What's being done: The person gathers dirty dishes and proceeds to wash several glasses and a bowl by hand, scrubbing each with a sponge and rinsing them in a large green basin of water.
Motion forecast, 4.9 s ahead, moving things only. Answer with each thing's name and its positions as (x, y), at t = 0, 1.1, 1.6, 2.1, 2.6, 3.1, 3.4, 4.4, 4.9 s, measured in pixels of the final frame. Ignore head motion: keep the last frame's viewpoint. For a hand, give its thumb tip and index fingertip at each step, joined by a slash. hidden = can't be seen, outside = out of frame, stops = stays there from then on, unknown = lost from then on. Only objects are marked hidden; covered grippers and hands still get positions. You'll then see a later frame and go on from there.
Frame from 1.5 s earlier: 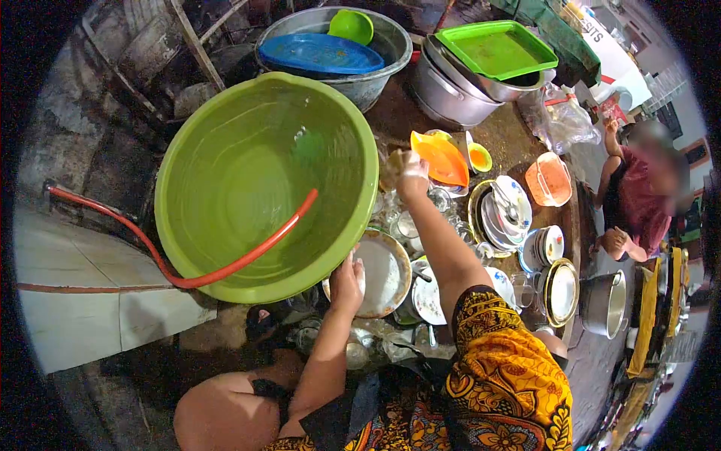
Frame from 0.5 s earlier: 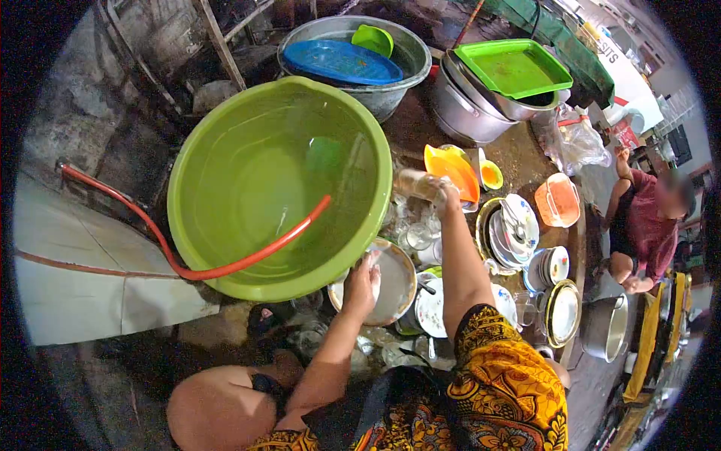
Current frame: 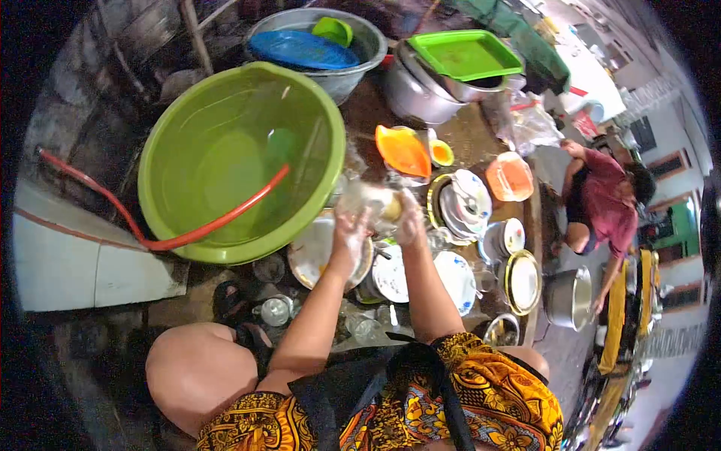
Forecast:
clear glass mug: (363, 203) (409, 254) (421, 267) (429, 286) (418, 264) (451, 254) (443, 258) (411, 254) (367, 165)
yellow sponge: (391, 207) hidden (427, 294) (444, 275) (460, 256) (465, 254) (469, 252) (434, 254) (383, 159)
left hand: (366, 214)/(355, 200) (400, 235)/(407, 239) (410, 243)/(416, 240) (433, 269)/(444, 266) (416, 250)/(421, 247) (447, 259)/(456, 255) (441, 260)/(447, 249) (393, 231)/(392, 216) (354, 236)/(354, 223)
right hand: (406, 196)/(395, 190) (404, 285)/(402, 267) (414, 315)/(422, 295) (440, 330)/(459, 296) (468, 250)/(472, 243) (437, 261)/(443, 249) (463, 259)/(478, 238) (422, 256)/(421, 248) (378, 165)/(381, 161)

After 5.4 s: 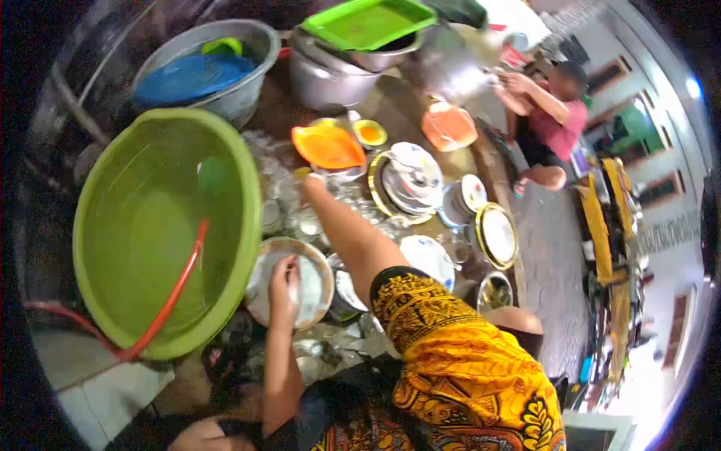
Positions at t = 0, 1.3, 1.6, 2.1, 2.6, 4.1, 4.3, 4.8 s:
clear glass mug with handle: (453, 246) (453, 246) (450, 240) (461, 232) (419, 255) (310, 275) (322, 281) (343, 278)
yellow sponge: (302, 175) (462, 230) (452, 227) (450, 230) (444, 235) (352, 308) stops
left hand: (295, 269)/(294, 258) (371, 264)/(367, 258) (366, 267)/(364, 260) (373, 267)/(370, 262) (403, 265)/(392, 244) (281, 250)/(302, 249) (302, 255)/(310, 260) (333, 251)/(343, 253)
right hand: (300, 208)/(306, 194) (463, 240)/(470, 231) (453, 233)/(455, 231) (460, 233)/(458, 234) (441, 253)/(438, 237) (370, 317)/(358, 299) (370, 320)/(374, 302) (357, 314)/(347, 301)

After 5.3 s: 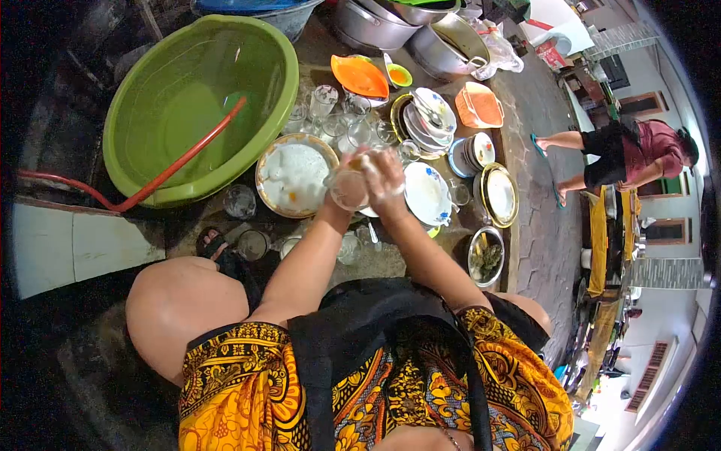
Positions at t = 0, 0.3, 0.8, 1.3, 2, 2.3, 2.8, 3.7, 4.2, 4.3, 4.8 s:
clear glass mug with handle: (349, 188) (367, 168) (404, 199) (414, 226) (428, 251) (426, 260) (413, 260) (419, 255) stops
yellow sponge: (358, 165) (387, 145) (427, 154) (504, 246) (481, 275) stops
olive-brown sponge: hidden hidden hidden hidden hidden hidden (507, 249) (500, 250) (497, 210) (485, 193) (459, 193)
left hand: (354, 165)/(370, 154) (385, 172)/(387, 158) (393, 180)/(400, 173) (404, 204)/(406, 198) (412, 246)/(412, 242) (408, 260)/(411, 255) (395, 259)/(400, 254) (396, 248)/(401, 246) (409, 240)/(414, 237) (415, 233)/(421, 230) (420, 221)/(431, 216)
right hand: (365, 168)/(367, 161) (396, 156)/(396, 147) (418, 160)/(428, 152) (507, 241)/(508, 239) (480, 243)/(485, 238) (481, 252)/(483, 252) (510, 258)/(511, 257) (501, 255)/(506, 251) (497, 219)/(504, 212) (484, 206)/(488, 195) (457, 205)/(455, 204)

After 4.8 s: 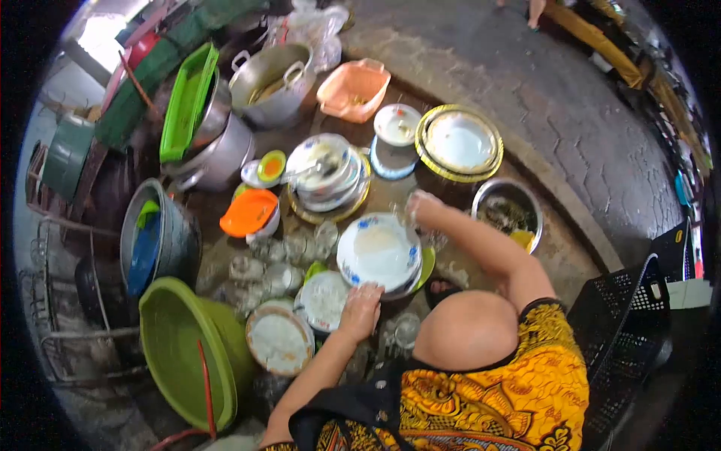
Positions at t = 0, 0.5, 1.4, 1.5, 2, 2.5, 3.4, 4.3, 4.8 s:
clear glass with drink residue: (413, 214) (427, 200) (273, 298) (252, 316) (237, 333) (228, 322) (246, 312) (239, 325) (237, 331)
olive-brown sponge: (410, 206) (381, 227) (280, 296) (256, 310) hidden hidden hidden (249, 322) (237, 326)
left hand: (377, 305)/(382, 290) (377, 304)/(382, 291) (248, 306)/(265, 286) (227, 326)/(244, 300) (218, 326)/(231, 306) (210, 325)/(219, 307) (233, 298)/(240, 282) (211, 333)/(226, 309) (215, 335)/(232, 313)
right hand: (421, 219)/(417, 220) (430, 207)/(428, 193) (279, 304)/(264, 291) (271, 322)/(254, 309) (247, 359)/(228, 350) (265, 328)/(259, 318) (254, 330)/(256, 319) (250, 329)/(241, 325) (253, 340)/(243, 338)

